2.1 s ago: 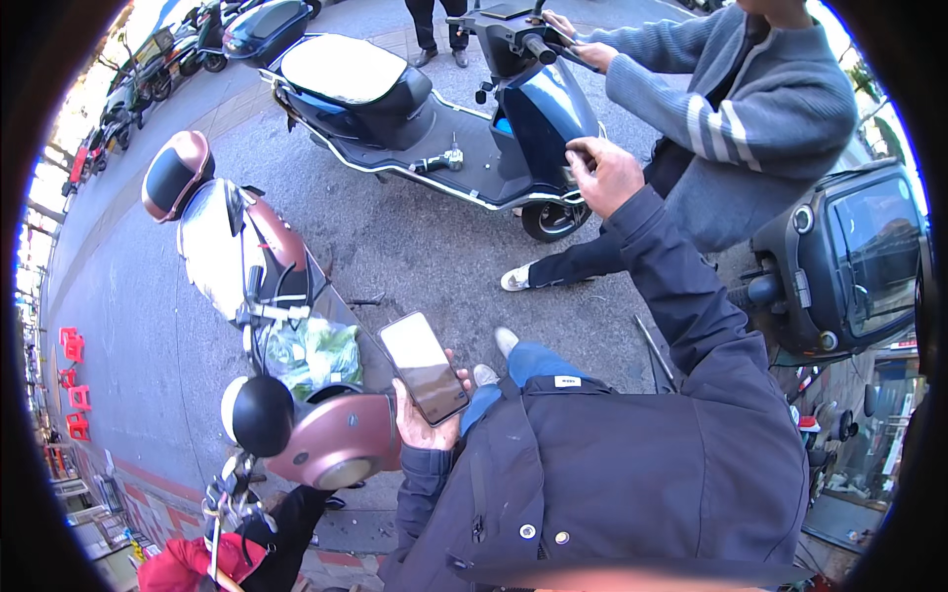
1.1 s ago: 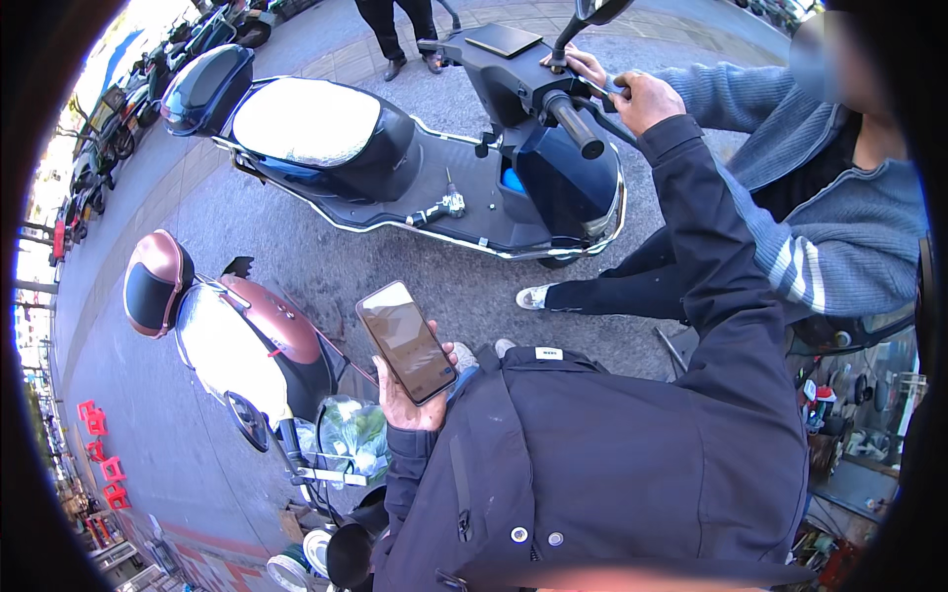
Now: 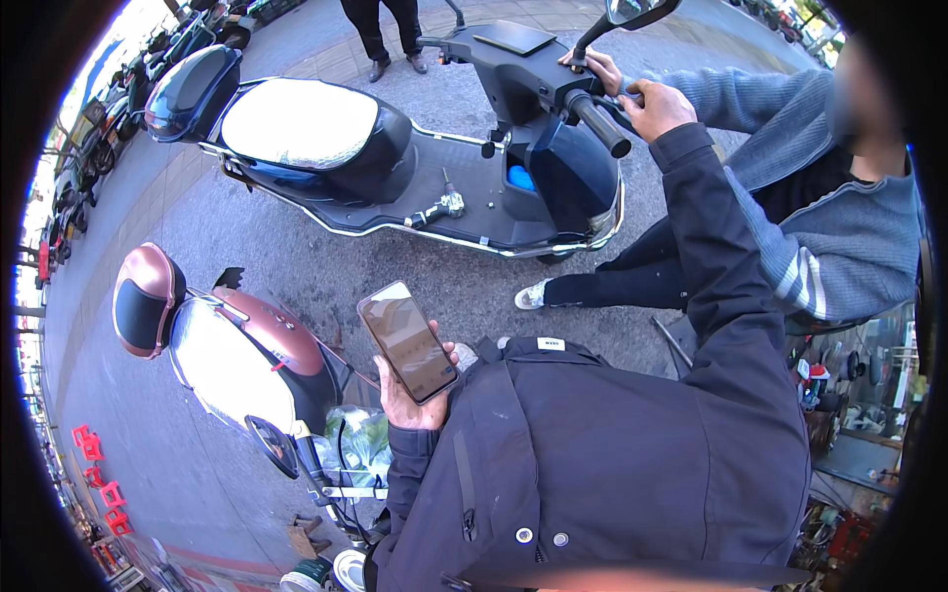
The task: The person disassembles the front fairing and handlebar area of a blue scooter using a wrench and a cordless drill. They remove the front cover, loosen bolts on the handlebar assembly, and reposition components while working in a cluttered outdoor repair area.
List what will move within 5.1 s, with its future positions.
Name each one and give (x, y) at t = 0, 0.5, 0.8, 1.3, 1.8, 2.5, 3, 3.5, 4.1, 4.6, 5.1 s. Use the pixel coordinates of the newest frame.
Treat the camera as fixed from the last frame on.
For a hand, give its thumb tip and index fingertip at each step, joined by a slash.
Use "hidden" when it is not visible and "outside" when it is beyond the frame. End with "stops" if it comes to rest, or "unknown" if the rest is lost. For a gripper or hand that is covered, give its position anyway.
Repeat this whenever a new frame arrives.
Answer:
black smartphone: (407, 342) (407, 346) (405, 349) (415, 343) (419, 350) (425, 347) (434, 366) (497, 453) (581, 558) (647, 552) (649, 556)
left hand: (373, 356)/(405, 321) (372, 359)/(404, 323) (372, 362)/(402, 327) (381, 356)/(415, 322) (384, 362)/(419, 330) (390, 358)/(427, 327) (398, 374)/(435, 345) (474, 480)/(492, 434) (581, 578)/(571, 548) (649, 572)/(632, 552) (649, 578)/(634, 558)
right hand: (621, 97)/(630, 91) (595, 81)/(590, 67) (608, 127)/(605, 112) (606, 219)/(604, 205) (591, 230)/(589, 219) (589, 240)/(588, 229) (527, 334)/(527, 327) (534, 404)/(528, 401) (567, 505)/(562, 507) (633, 512)/(626, 512) (641, 502)/(634, 497)

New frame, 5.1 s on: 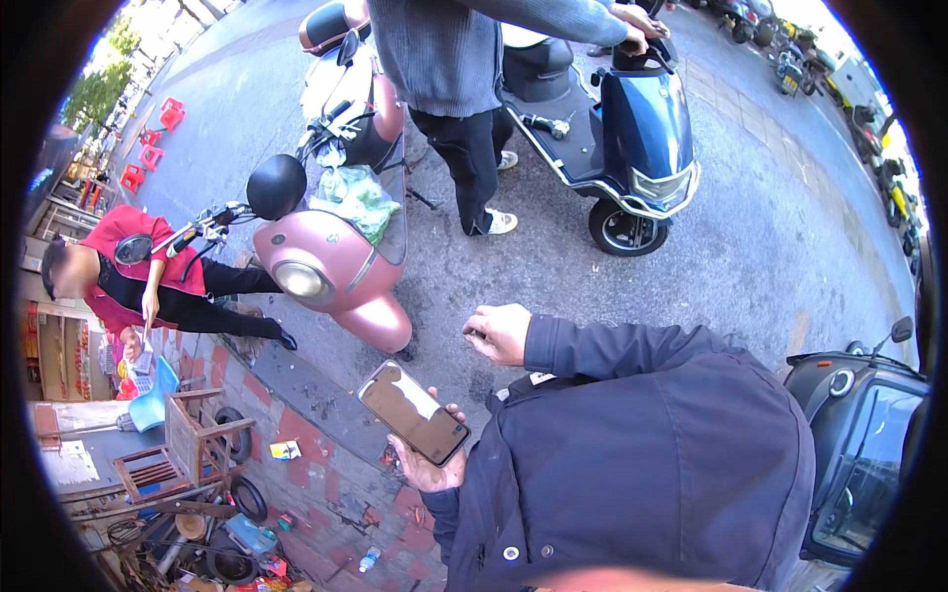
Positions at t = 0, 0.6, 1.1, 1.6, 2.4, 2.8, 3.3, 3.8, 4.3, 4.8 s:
black smartphone: (413, 413) (409, 401) (409, 410) (418, 404) (438, 379) (445, 358) (485, 341) (504, 343) hidden hidden
left hand: (384, 436)/(402, 394) (380, 427)/(396, 382) (380, 434)/(397, 391) (390, 429)/(406, 385) (407, 399)/(432, 357) (411, 376)/(440, 338) (465, 341)/(478, 343) (495, 332)/(499, 344) (464, 365)/(459, 375) (494, 314)/(480, 337)
right hand: (471, 341)/(471, 335) (476, 325)/(477, 319) (475, 329)/(475, 323) (488, 324)/(487, 319) (523, 296)/(521, 290) (602, 188)/(604, 188) (670, 31)/(682, 35) (662, 35)/(668, 37) (658, 32)/(658, 35) (656, 40)/(658, 40)

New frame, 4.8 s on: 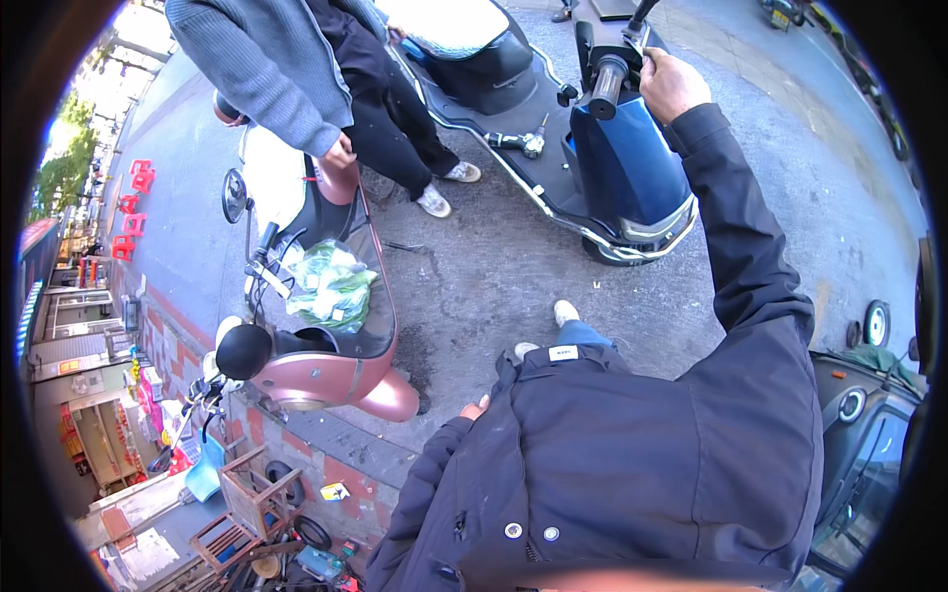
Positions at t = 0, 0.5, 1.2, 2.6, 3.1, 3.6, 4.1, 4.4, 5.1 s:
silver open-end wrench: (640, 53) (654, 58) (659, 67) (678, 80) (675, 79) (665, 72) (663, 70) (699, 96) (698, 272)
left hand: (487, 395)/(479, 410) (489, 340)/(472, 350) (640, 81)/(640, 106) (661, 111)/(647, 115) (658, 108)/(647, 113) (659, 109)/(649, 112) (654, 108)/(649, 119) (601, 85)/(596, 122) (589, 94)/(588, 66)
right hand: (644, 61)/(645, 55) (658, 63)/(659, 63) (667, 91)/(676, 98) (697, 98)/(701, 102) (695, 96)/(699, 101) (672, 91)/(684, 96) (654, 68)/(680, 87) (691, 100)/(713, 124) (695, 275)/(696, 286)

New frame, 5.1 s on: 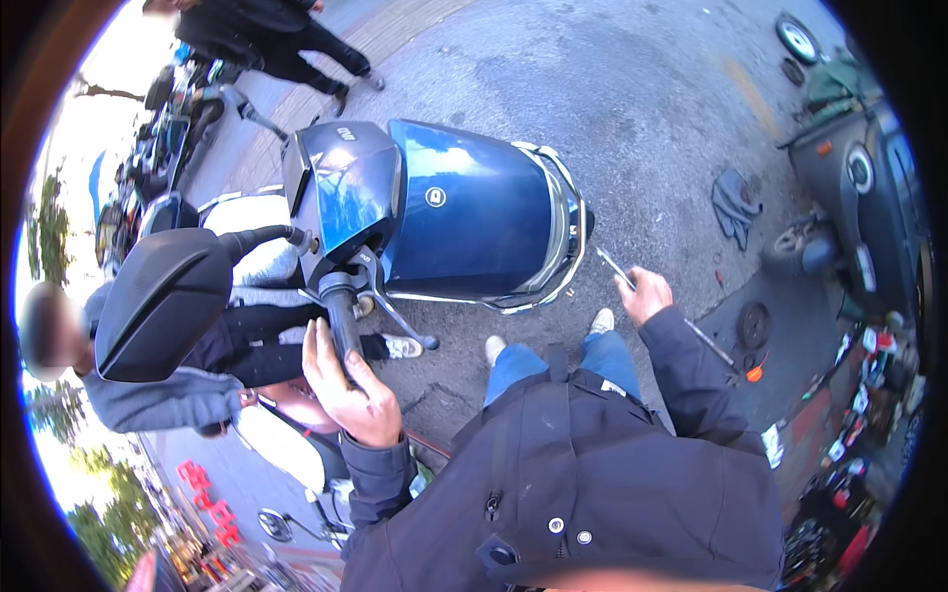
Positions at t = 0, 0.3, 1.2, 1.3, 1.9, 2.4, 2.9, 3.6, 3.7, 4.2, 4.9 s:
silver open-end wrench: (616, 269) (626, 258) (622, 173) (621, 150) (584, 57) (424, 26) (319, 111) (330, 134) (327, 135) (324, 132) (316, 134)
left hand: (344, 354)/(319, 322) (325, 394)/(300, 364) (306, 390)/(290, 394) (311, 354)/(292, 359) (332, 141)/(314, 159) (348, 135)/(324, 150) (363, 127)/(339, 149) (373, 137)/(342, 149) (372, 140)/(349, 153) (369, 141)/(349, 151) (356, 126)/(334, 139)
right hand: (615, 278)/(626, 281) (627, 267)/(636, 269) (625, 178)/(634, 178) (623, 156)/(631, 157) (590, 58)/(595, 60) (432, 27)/(436, 26) (329, 95)/(335, 105) (347, 110)/(356, 129) (345, 111)/(352, 130) (342, 109)/(347, 132) (334, 115)/(346, 121)

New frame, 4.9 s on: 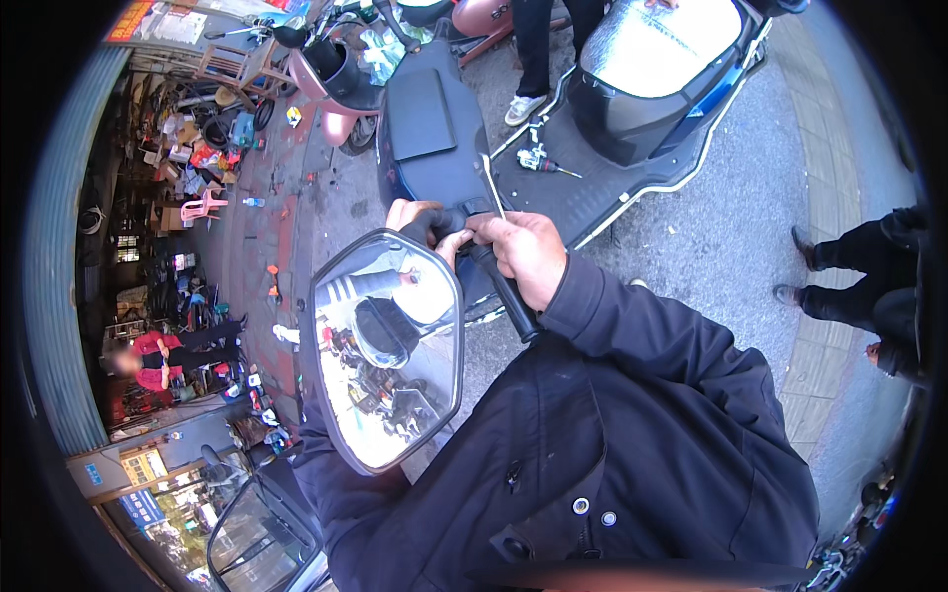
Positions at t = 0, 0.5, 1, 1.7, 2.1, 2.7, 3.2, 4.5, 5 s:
silver open-end wrench: (493, 189) (491, 173) (475, 170) (456, 184) (491, 208) (471, 205) (463, 206) hidden (631, 149)
black scooter rear-view mirror: (385, 348) (385, 348) (385, 348) (413, 328) (343, 359) (335, 368) (344, 324) (344, 324) (372, 200)
left hand: (468, 232)/(446, 206) (457, 230)/(446, 213) (457, 221)/(449, 213) (464, 220)/(460, 191) (438, 234)/(435, 204) (437, 238)/(419, 217) (511, 276)/(518, 274) (494, 279)/(495, 288) (412, 199)/(414, 187)
right hand: (483, 223)/(469, 229) (478, 210)/(472, 223) (476, 198)/(478, 220) (471, 206)/(485, 205) (518, 219)/(516, 205) (484, 206)/(478, 199) (491, 192)/(489, 174) (480, 115)/(472, 110) (640, 158)/(639, 166)

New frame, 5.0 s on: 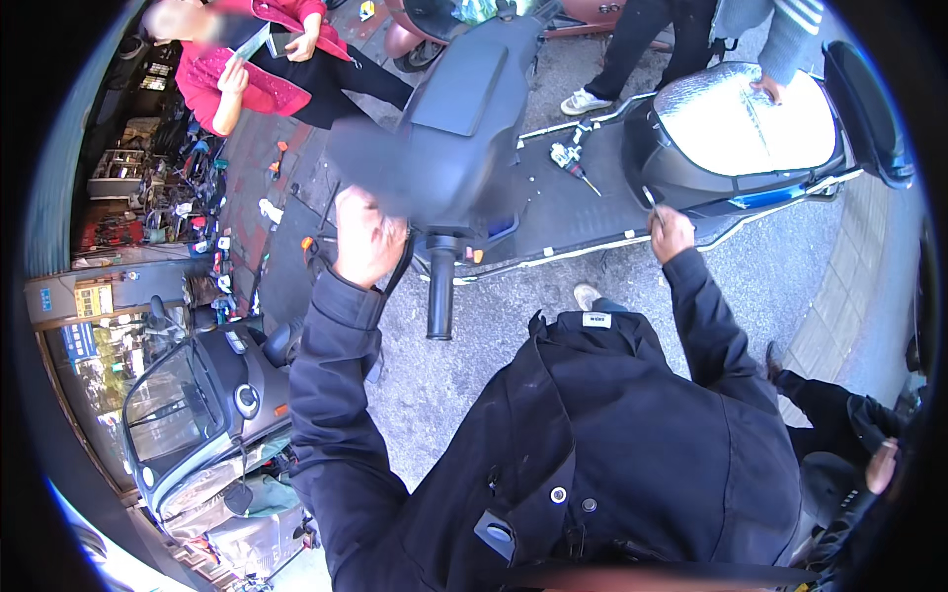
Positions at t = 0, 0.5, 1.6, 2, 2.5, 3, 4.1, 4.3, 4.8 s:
silver open-end wrench: (653, 206) (662, 235) (691, 257) (702, 229) (708, 226) (704, 236) (686, 218) stops
black scooter rear-view mirror: (378, 160) (361, 46) (392, 30) (265, 154) (366, 152) (257, 301) (240, 228) (323, 273) (263, 307)
left hand: (411, 180)/(420, 164) (396, 100)/(413, 123) (408, 121)/(385, 134) (328, 152)/(341, 162) (400, 165)/(381, 160) (358, 188)/(368, 172) (332, 167)/(366, 162) (401, 184)/(396, 175) (378, 194)/(378, 175)
right hand: (657, 219)/(653, 224) (662, 253)/(657, 258) (691, 275)/(684, 280) (705, 248)/(699, 253) (708, 246)/(704, 251) (704, 254)/(698, 259) (686, 238)/(680, 244) stops

